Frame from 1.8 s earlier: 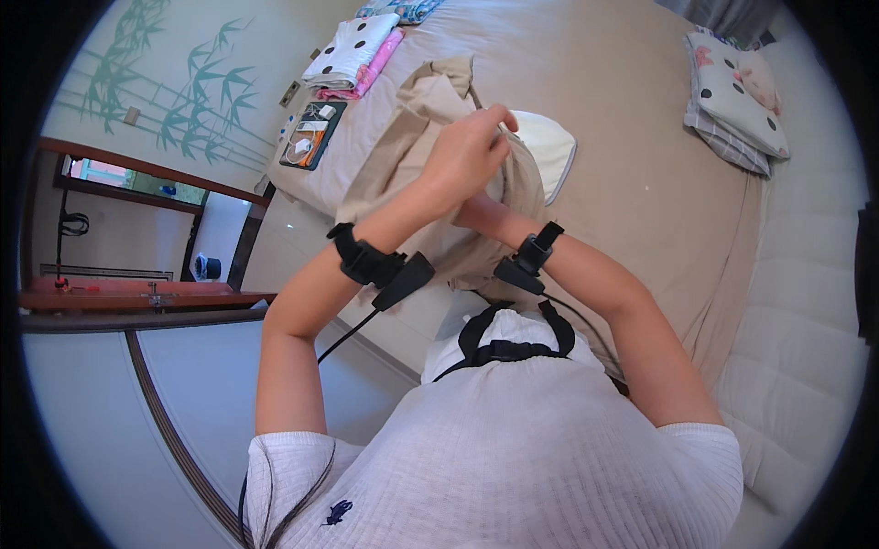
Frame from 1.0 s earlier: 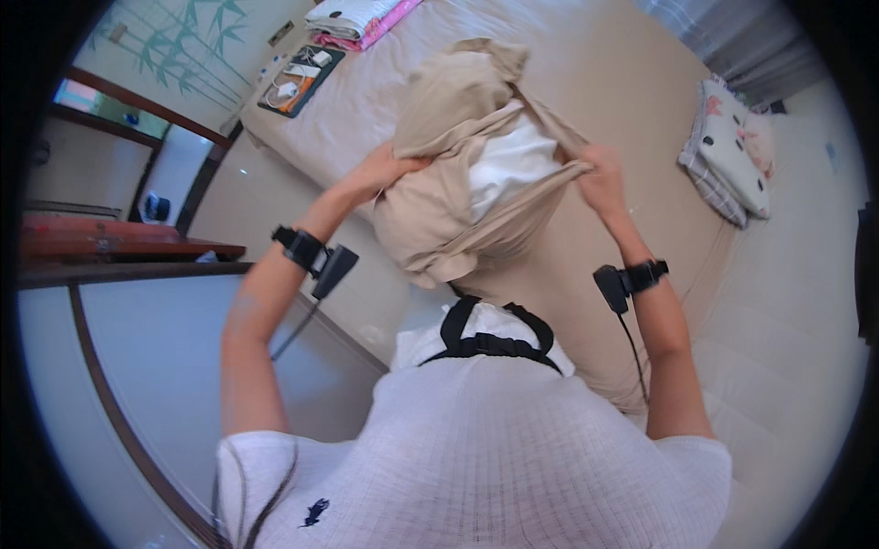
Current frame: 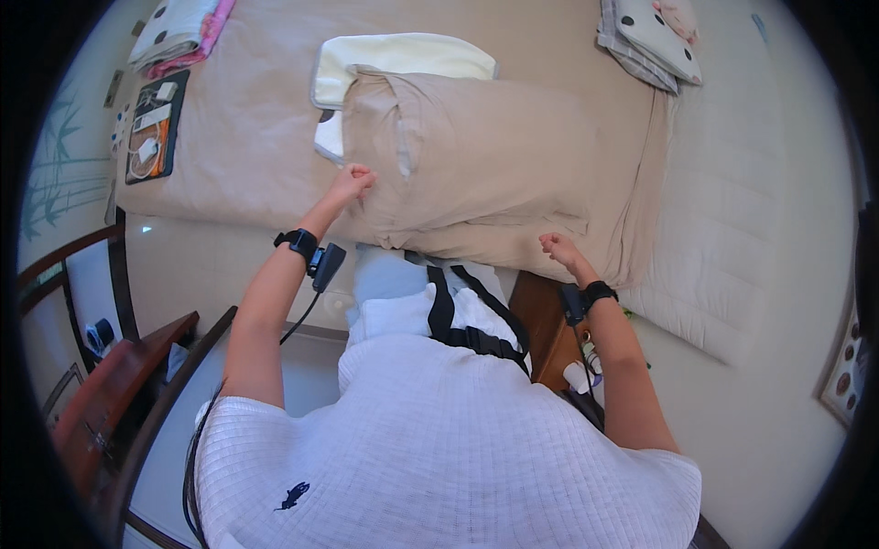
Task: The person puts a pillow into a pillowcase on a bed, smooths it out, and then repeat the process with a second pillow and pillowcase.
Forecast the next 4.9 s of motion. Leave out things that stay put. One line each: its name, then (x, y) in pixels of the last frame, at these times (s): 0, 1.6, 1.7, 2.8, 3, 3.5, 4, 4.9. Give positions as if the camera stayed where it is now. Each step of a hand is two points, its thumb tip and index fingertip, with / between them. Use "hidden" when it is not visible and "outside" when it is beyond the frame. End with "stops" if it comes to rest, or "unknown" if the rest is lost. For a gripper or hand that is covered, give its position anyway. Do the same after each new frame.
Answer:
pillow in beige pillowcase: (467, 158) (475, 164) (475, 164) (475, 164) (475, 164) (475, 164) (474, 162) (576, 171)
left hand: (376, 176)/(369, 174) (467, 202)/(479, 176) (469, 198)/(482, 170) (448, 158)/(454, 128) (450, 147)/(455, 124) (426, 181)/(431, 144) (383, 186)/(374, 195) (467, 179)/(478, 191)
right hand: (542, 241)/(538, 241) (596, 260)/(593, 257) (593, 254)/(590, 250) (502, 178)/(527, 149) (504, 174)/(529, 147) (533, 233)/(549, 209) (533, 211)/(520, 213) (661, 87)/(655, 90)

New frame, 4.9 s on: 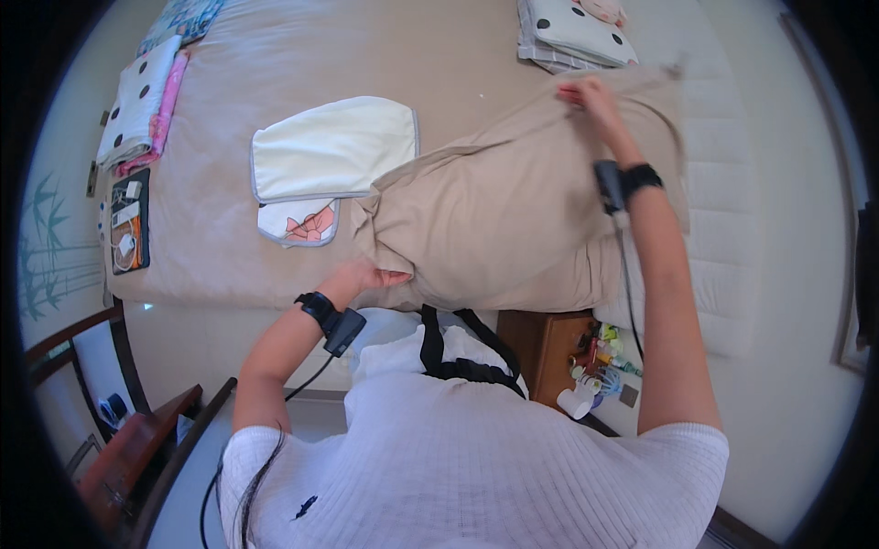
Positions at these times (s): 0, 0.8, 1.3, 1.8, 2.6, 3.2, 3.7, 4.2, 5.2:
pillow in beige pillowcase: (508, 206) (500, 192) (494, 194) (502, 197) stops
cream pillowcase with grey trim and printed front: (330, 162) (330, 162) (330, 162) (330, 162) (330, 163) (372, 122) (556, 162) (641, 180) (540, 29)
left hand: (394, 242)/(408, 250) (435, 227)/(428, 246) (392, 238)/(394, 248) (392, 227)/(399, 233) (309, 222)/(313, 223) (364, 151)/(337, 111) (592, 224)/(575, 187) (649, 176)/(650, 152) unknown
right hand: (577, 88)/(573, 94) (497, 268)/(507, 244) (496, 263)/(493, 256) (442, 250)/(448, 248) (398, 229)/(401, 227) (427, 118)/(419, 101) (640, 212)/(614, 181) (733, 239)/(729, 210) unknown

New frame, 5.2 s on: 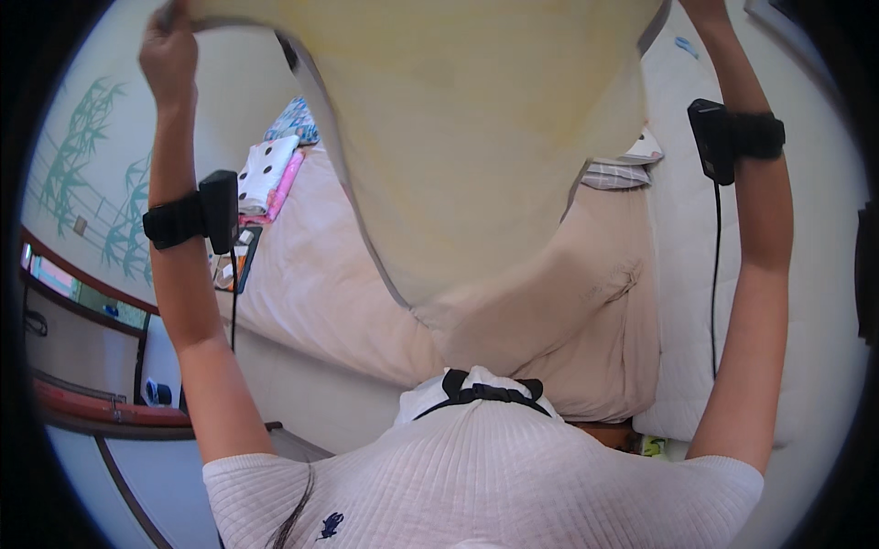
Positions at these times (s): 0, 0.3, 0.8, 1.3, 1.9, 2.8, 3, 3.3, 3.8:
cream pillowcase with grey trim and printed front: (460, 124) (437, 177) (307, 179) (452, 241) (429, 251) (413, 283) (366, 204) (328, 145) (368, 234)
left hand: (207, 11)/(208, 0) (272, 123)/(280, 116) (278, 6)/outside (486, 208)/(493, 203) (421, 304)/(431, 305) (350, 334)/(359, 334) (271, 198)/(280, 194) (240, 181)/(247, 177) (340, 316)/(343, 318)
right hand: outside (564, 137)/(549, 128) (373, 197)/(365, 210) (468, 302)/(463, 314) (453, 303)/(438, 321) (465, 291)/(459, 299) (405, 129)/(395, 134) (388, 116)/(379, 118) (440, 272)/(436, 278)

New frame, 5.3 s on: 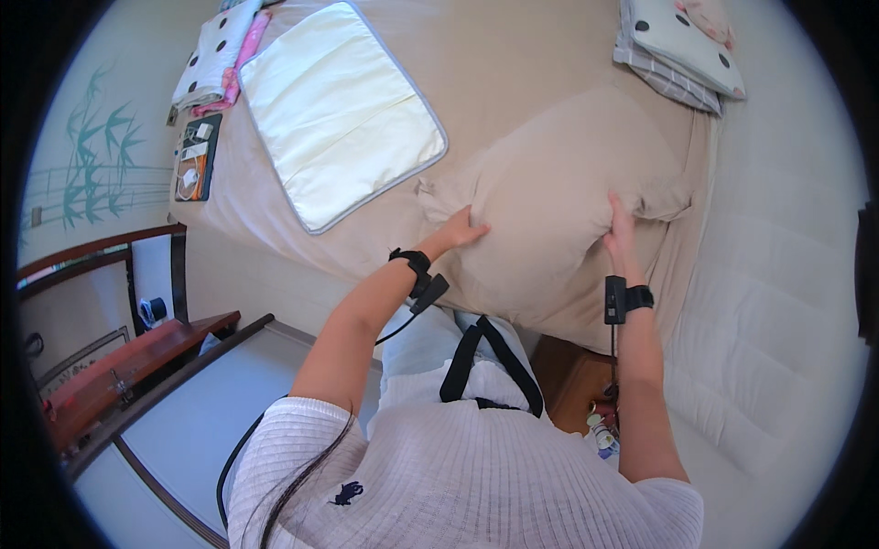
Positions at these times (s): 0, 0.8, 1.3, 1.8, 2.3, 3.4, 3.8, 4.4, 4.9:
pillow in beige pillowcase: (549, 199) (337, 251) (350, 241) (378, 231) (363, 243) (367, 233) (367, 233) (355, 246) (356, 249)
left hand: (488, 225)/(472, 208) (273, 256)/(258, 225) (302, 209)/(300, 198) (302, 213)/(302, 213) (307, 230)/(306, 228) (312, 213)/(316, 207) (311, 209)/(313, 199) (300, 226)/(304, 216) (277, 197)/(278, 194)
right hand: (611, 192)/(604, 189) (403, 289)/(388, 261) (369, 255)/(370, 196) (368, 224)/(364, 180) (361, 249)/(367, 209) (386, 228)/(388, 180) (379, 222)/(381, 187) (371, 242)/(375, 208) (381, 263)/(387, 236)

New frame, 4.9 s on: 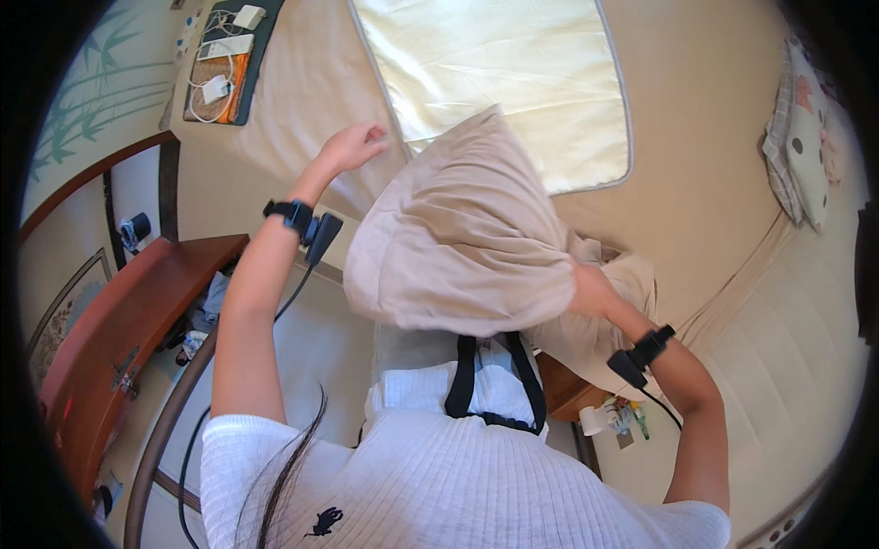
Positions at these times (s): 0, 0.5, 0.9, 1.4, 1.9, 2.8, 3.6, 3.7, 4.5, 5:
pillow in beige pillowcase: (515, 261) (550, 266) (550, 192) (589, 222) (546, 238) (609, 288) (605, 286) (597, 271) (617, 273) (612, 277)
cream pillowcase with grey trim and printed front: (494, 71) (490, 65) (456, 6) (446, 26) (397, 111) (535, 119) (482, 199) (480, 211) (507, 180) (508, 210)
left hand: (392, 150)/(386, 139) (460, 101)/(450, 94) (438, 109)/(435, 105) (551, 186)/(546, 175) (558, 130)/(540, 62) (694, 192)/(707, 177) (488, 192)/(471, 180) (482, 215)/(467, 209) (604, 251)/(599, 246) (559, 159)/(551, 138)
right hand: (555, 297)/(557, 259) (595, 314)/(594, 280) (604, 213)/(602, 180) (592, 161)/(609, 138) (499, 223)/(550, 201) (556, 231)/(578, 172) (554, 273)/(561, 247) (550, 271)/(556, 248) (551, 271)/(558, 252) (549, 286)/(556, 269)

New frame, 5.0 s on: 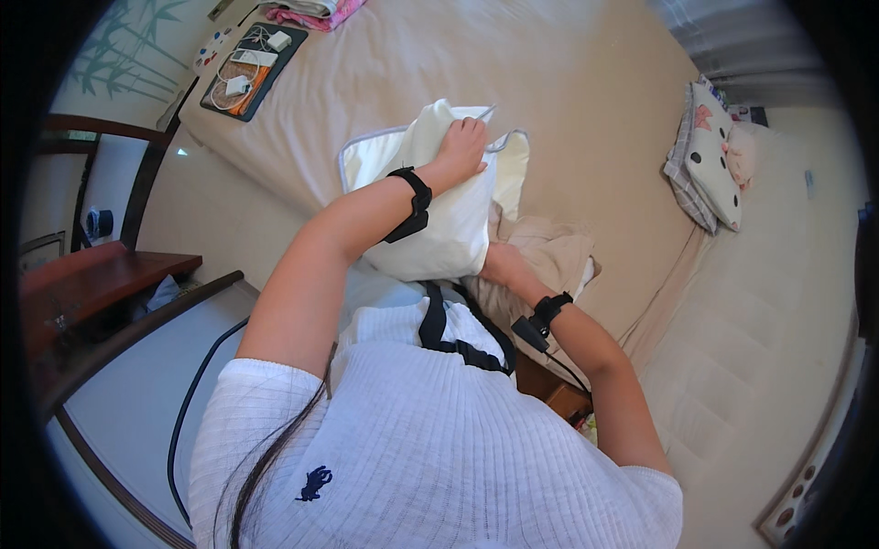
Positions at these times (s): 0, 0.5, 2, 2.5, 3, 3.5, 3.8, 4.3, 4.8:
pillow in beige pillowcase: (529, 254) (524, 256) (498, 266) (499, 217) (485, 220) (468, 214) (477, 258) (462, 255) (495, 251)
cream pillowcase with grey trim and printed front: (439, 192) (404, 186) (453, 156) (477, 98) (480, 30) (484, 92) (468, 131) (464, 136) (457, 145)
left hand: (477, 151)/(472, 137) (523, 213)/(517, 213) (408, 170)/(392, 158) (444, 109)/(429, 106) (415, 183)/(405, 175) (406, 170)/(402, 172) (443, 242)/(443, 238) (417, 180)/(391, 160) (449, 259)/(424, 250)
right hand: (474, 265)/(480, 254) (467, 269)/(469, 253) (492, 221)/(501, 190) (523, 150)/(533, 129) (535, 139)/(553, 107) (513, 170)/(519, 158) (523, 180)/(522, 169) (485, 192)/(491, 172) (451, 204)/(469, 178)

